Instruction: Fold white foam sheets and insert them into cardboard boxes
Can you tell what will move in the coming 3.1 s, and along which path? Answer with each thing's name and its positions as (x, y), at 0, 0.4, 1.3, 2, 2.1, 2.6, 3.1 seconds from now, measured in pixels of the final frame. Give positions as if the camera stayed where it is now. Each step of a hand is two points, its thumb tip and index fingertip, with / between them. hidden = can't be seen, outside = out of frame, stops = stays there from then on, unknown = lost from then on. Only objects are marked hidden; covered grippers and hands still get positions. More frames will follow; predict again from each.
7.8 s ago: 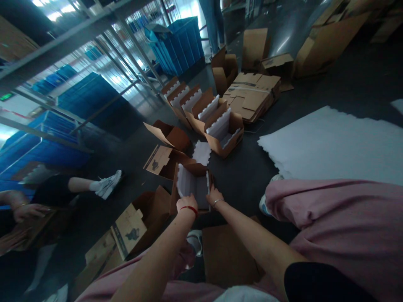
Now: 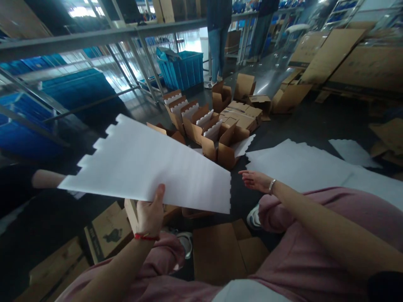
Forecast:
open brown cardboard box: (196, 213) (196, 213) (196, 213) (196, 213) (196, 213) (196, 213) (197, 188)
white notched foam sheet: (154, 168) (163, 171) (199, 185) stops
right hand: (244, 172)/(242, 173) (225, 188)/(225, 193) (234, 179)/(235, 175) (217, 190)/(218, 186) (215, 192)/(215, 187) (210, 193)/(209, 190) (208, 194)/(213, 192)

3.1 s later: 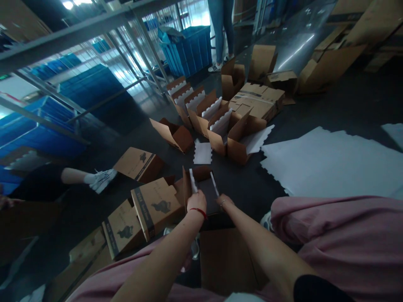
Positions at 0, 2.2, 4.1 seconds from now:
open brown cardboard box: (201, 193) (197, 150) hidden
white notched foam sheet: (203, 189) (193, 142) hidden
left hand: (198, 195)/(199, 196) (174, 126)/(173, 125) (278, 169)/(279, 172)
right hand: (214, 198)/(220, 195) (199, 160)/(202, 160) (371, 197)/(374, 198)

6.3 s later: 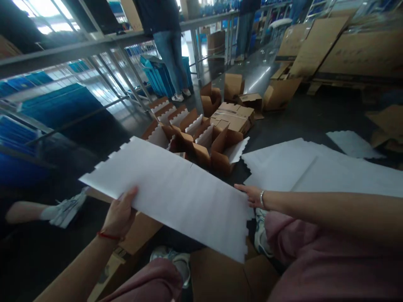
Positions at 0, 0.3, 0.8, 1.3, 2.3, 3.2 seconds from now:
open brown cardboard box: (189, 202) (189, 202) (189, 202) (189, 202) (189, 202) (192, 194)
white notched foam sheet: (176, 191) (168, 181) (185, 189) (197, 185) (196, 183) (193, 193)
left hand: (137, 186)/(139, 181) (151, 191)/(151, 185) (149, 184)/(144, 179) (167, 179)/(163, 176) (180, 188)/(185, 176) (186, 172)/(185, 172)
right hand: (236, 185)/(239, 193) (236, 200)/(238, 205) (242, 201)/(246, 203) (229, 188)/(231, 187) (203, 184)/(206, 180) (206, 193)/(209, 185)

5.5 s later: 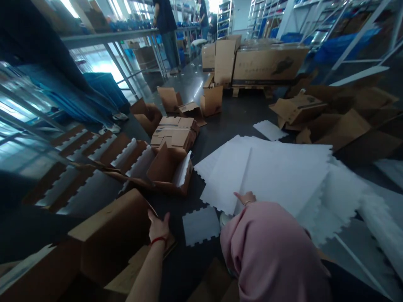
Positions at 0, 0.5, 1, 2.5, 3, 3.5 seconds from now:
open brown cardboard box: (120, 235) (134, 234) (125, 262) stops
white notched foam sheet: (228, 179) (226, 177) (238, 173) (67, 292) outside (107, 263)
left hand: (164, 216)/(151, 213) (167, 232)/(170, 232) (164, 236)/(161, 237) outside outside outside/(78, 285)
right hand: (237, 192)/(244, 193) (232, 185)/(240, 188) (247, 167)/(249, 160) (159, 247)/(163, 240) unknown

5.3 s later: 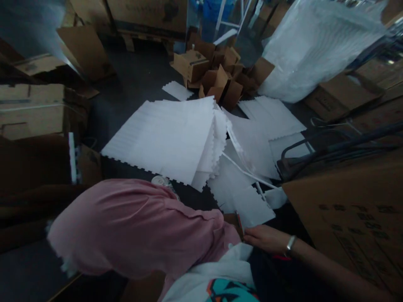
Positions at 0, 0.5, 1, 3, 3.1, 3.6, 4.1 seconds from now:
smartphone in pink case: (240, 226) (230, 217) (239, 192) hidden (187, 277) hidden hidden
right hand: (244, 243)/(245, 247) (235, 222)/(236, 214) (234, 187)/(229, 181) unknown

